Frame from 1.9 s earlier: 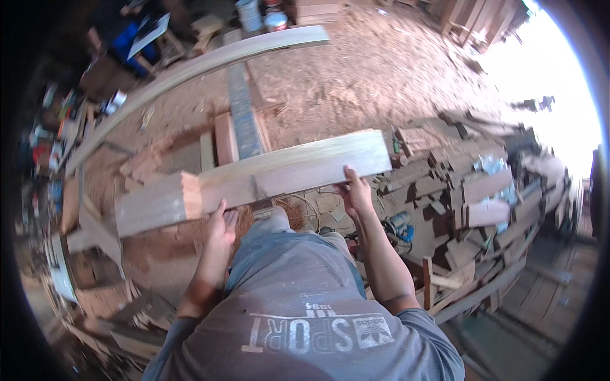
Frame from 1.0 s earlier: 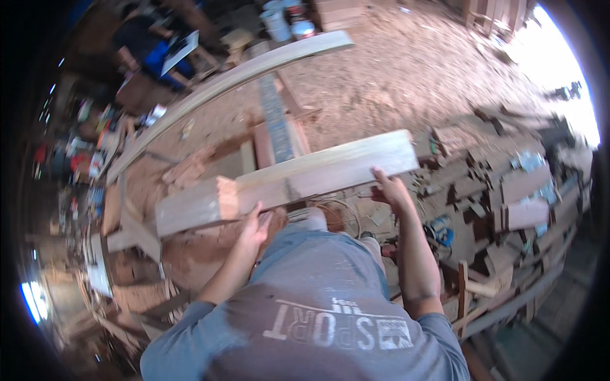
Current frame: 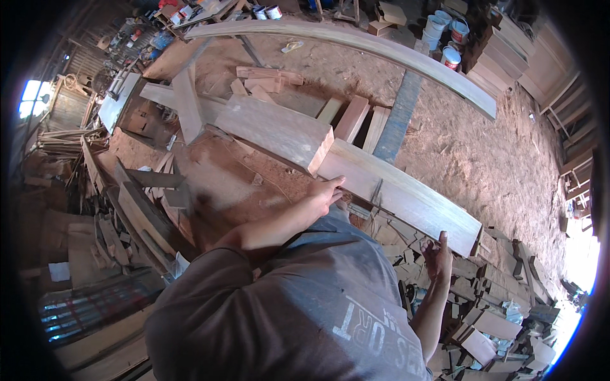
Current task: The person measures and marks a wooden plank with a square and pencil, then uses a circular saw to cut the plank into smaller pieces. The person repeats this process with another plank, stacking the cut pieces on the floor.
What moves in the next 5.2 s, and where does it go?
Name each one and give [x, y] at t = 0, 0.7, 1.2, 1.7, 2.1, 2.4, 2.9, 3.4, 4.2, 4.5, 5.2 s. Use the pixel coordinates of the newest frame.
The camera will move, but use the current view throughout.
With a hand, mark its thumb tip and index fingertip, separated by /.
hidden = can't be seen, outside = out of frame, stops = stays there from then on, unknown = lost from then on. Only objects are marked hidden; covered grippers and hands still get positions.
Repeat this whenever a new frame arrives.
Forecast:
wide pale wooden plank: [400, 192] [397, 194] [401, 198] [398, 196] [398, 196] [398, 196] [398, 193] [410, 195] [410, 200] [410, 200] [413, 207]
left hand: [343, 178]/[337, 177] [318, 182]/[304, 152] [317, 180]/[312, 155] [325, 179]/[319, 153] [327, 186]/[317, 155] [327, 185]/[318, 155] [326, 184]/[320, 155] [367, 211]/[367, 202] [418, 204]/[419, 185] [417, 200]/[413, 182] [420, 199]/[413, 181]
right hand: [446, 232]/[433, 240] [471, 244]/[462, 246] [465, 261]/[452, 251] [462, 263]/[456, 249] [468, 261]/[464, 257] [468, 247]/[472, 251] [459, 242]/[473, 251] [410, 239]/[417, 239] [405, 216]/[411, 221] [396, 206]/[400, 216] [399, 204]/[400, 215]

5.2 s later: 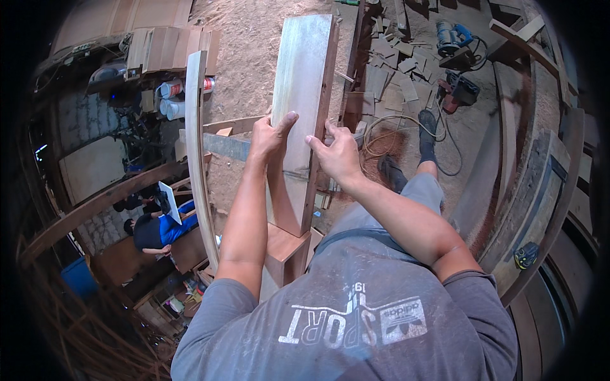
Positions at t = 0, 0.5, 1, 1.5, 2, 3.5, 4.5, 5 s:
metal try square with black handle: [550, 171] [550, 171] [550, 171] [550, 171] [550, 171] [325, 102] [318, 105] [317, 105]
dark pencil: hidden hidden hidden hidden [568, 207] [403, 129] [369, 102] [362, 104]
left hand: [296, 113]/[289, 121] [295, 115]/[287, 121] [304, 115]/[273, 88] [317, 112]/[304, 84] [316, 115]/[298, 87] [307, 122]/[299, 122] [312, 125]/[303, 128] [313, 124]/[304, 127]
right hand: [309, 139]/[330, 124] [309, 142]/[328, 125] [371, 167]/[380, 150] [555, 223]/[556, 220] [560, 208]/[561, 206] [392, 104]/[376, 102] [342, 99]/[339, 97] [335, 104]/[335, 98]

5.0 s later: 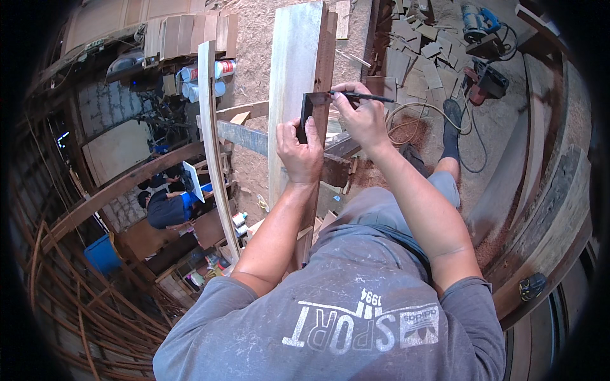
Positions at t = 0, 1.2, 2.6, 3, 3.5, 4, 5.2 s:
metal try square with black handle: [316, 98] [326, 96] [342, 86] [343, 86] [310, 72] [475, 74] hidden
dark pencil: [367, 96] [385, 93] [374, 56] [337, 67] [399, 84] [525, 251] hidden
left hand: [311, 119]/[302, 122] [311, 118]/[306, 122] [337, 127]/[331, 101] [345, 130]/[332, 103] [278, 119]/[258, 99] [399, 130]/[394, 51] [287, 104]/[271, 102]
right hand: [336, 97]/[336, 90] [360, 91]/[355, 85] [348, 63]/[348, 67] [317, 81]/[317, 78] [363, 79]/[352, 67] [508, 214]/[524, 201] unknown

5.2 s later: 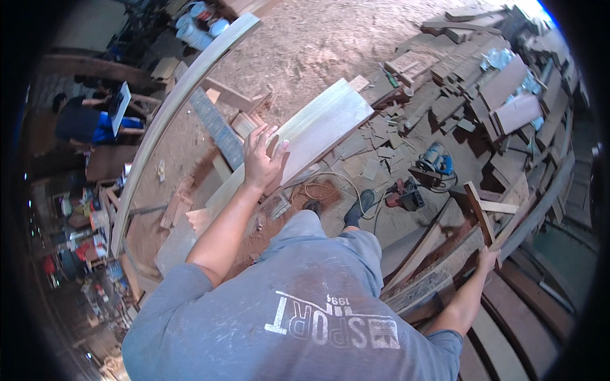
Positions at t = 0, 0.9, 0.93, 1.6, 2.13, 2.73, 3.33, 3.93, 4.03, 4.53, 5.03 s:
braced wooden guide square: [484, 211] [293, 155] [290, 156] [286, 149] [285, 150] [284, 149] [262, 163] [222, 170] [212, 183] [271, 162] [296, 143]
red circular saw: [405, 195] [405, 195] [405, 195] [405, 195] [405, 195] [405, 195] [405, 195] [407, 197] [403, 197] [410, 209] [429, 176]
left hand: [283, 145]/[270, 130] [279, 170]/[257, 144] [278, 171]/[256, 145] [268, 164]/[253, 151] [266, 164]/[253, 152] [267, 164]/[252, 152] [251, 169]/[246, 163] [235, 173]/[232, 163] [226, 179]/[218, 170] [254, 167]/[245, 159] [269, 158]/[258, 151]
right hand: [484, 242]/[500, 242] [330, 196]/[339, 169] [328, 196]/[336, 169] [318, 192]/[329, 165] [318, 191]/[329, 167] [318, 190]/[329, 166] [385, 193]/[389, 199] [392, 180]/[394, 183] [393, 182]/[394, 184] [414, 204]/[418, 202] [426, 197]/[430, 188]

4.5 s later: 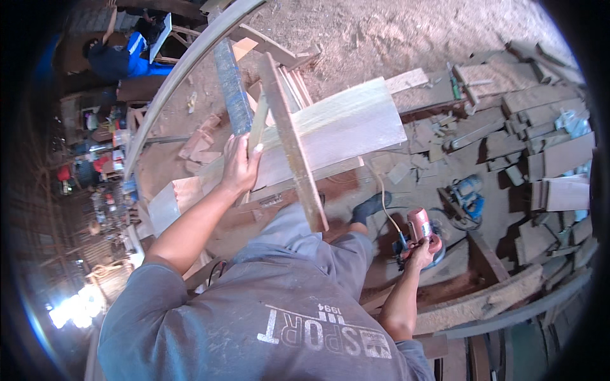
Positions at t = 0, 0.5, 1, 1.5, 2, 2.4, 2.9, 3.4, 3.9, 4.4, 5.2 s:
braced wooden guide square: [284, 143] [304, 135] [298, 123] [297, 120] [296, 116] [294, 113] [294, 112] [292, 107] [290, 105] [291, 96] [288, 90]
red circular saw: [421, 238] [434, 251] [363, 220] [355, 210] [341, 195] [321, 186] [312, 175] [308, 167] [295, 157] [282, 147] [264, 126]
left hand: [258, 148]/[253, 134] [276, 143]/[268, 130] [279, 143]/[270, 128] [277, 145]/[268, 130] [277, 146]/[268, 131] [277, 146]/[269, 130] [278, 146]/[271, 129] [277, 146]/[270, 130] [278, 145]/[271, 131] [280, 146]/[272, 128] [278, 154]/[271, 127]
right hand: [426, 237]/[431, 236] [412, 288]/[427, 275] [346, 249]/[363, 241] [335, 239]/[355, 229] [324, 221]/[345, 210] [310, 206]/[328, 196] [306, 193]/[325, 179] [307, 181]/[326, 167] unknown

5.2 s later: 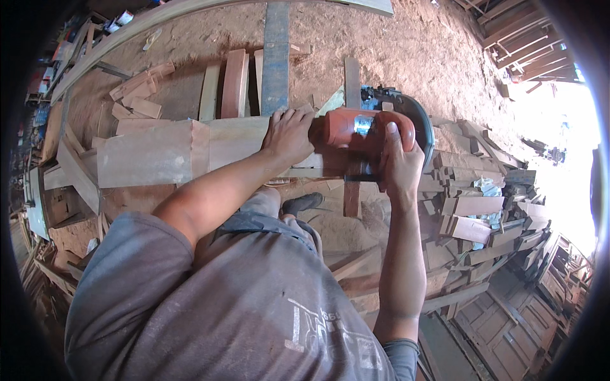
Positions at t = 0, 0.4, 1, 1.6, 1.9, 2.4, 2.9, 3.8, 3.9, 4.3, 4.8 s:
braced wooden guide square: [351, 95] [349, 88] [327, 137] [278, 122] [274, 119] [300, 132] [326, 133] [410, 217] [420, 238] [410, 291] [408, 284]
red circular saw: [377, 129] [376, 120] [419, 235] [347, 226] [349, 229] [347, 223] [345, 217] stops
left hand: [307, 138]/[311, 112] [315, 136]/[306, 119] [306, 127]/[297, 112] [275, 124]/[271, 108] [277, 118]/[274, 102] [287, 125]/[280, 110] [304, 128]/[294, 111] [319, 116]/[311, 100] [315, 114]/[308, 99] [313, 119]/[303, 103] [314, 130]/[305, 108]
right hand: [389, 126]/[385, 127] [386, 108]/[382, 113] [415, 248]/[414, 238] [344, 219]/[348, 223] [345, 212]/[343, 217] [399, 143]/[404, 130] [411, 171]/[410, 172] [402, 253]/[388, 252] [406, 270]/[391, 267] [393, 297]/[386, 301] [402, 264]/[406, 266]

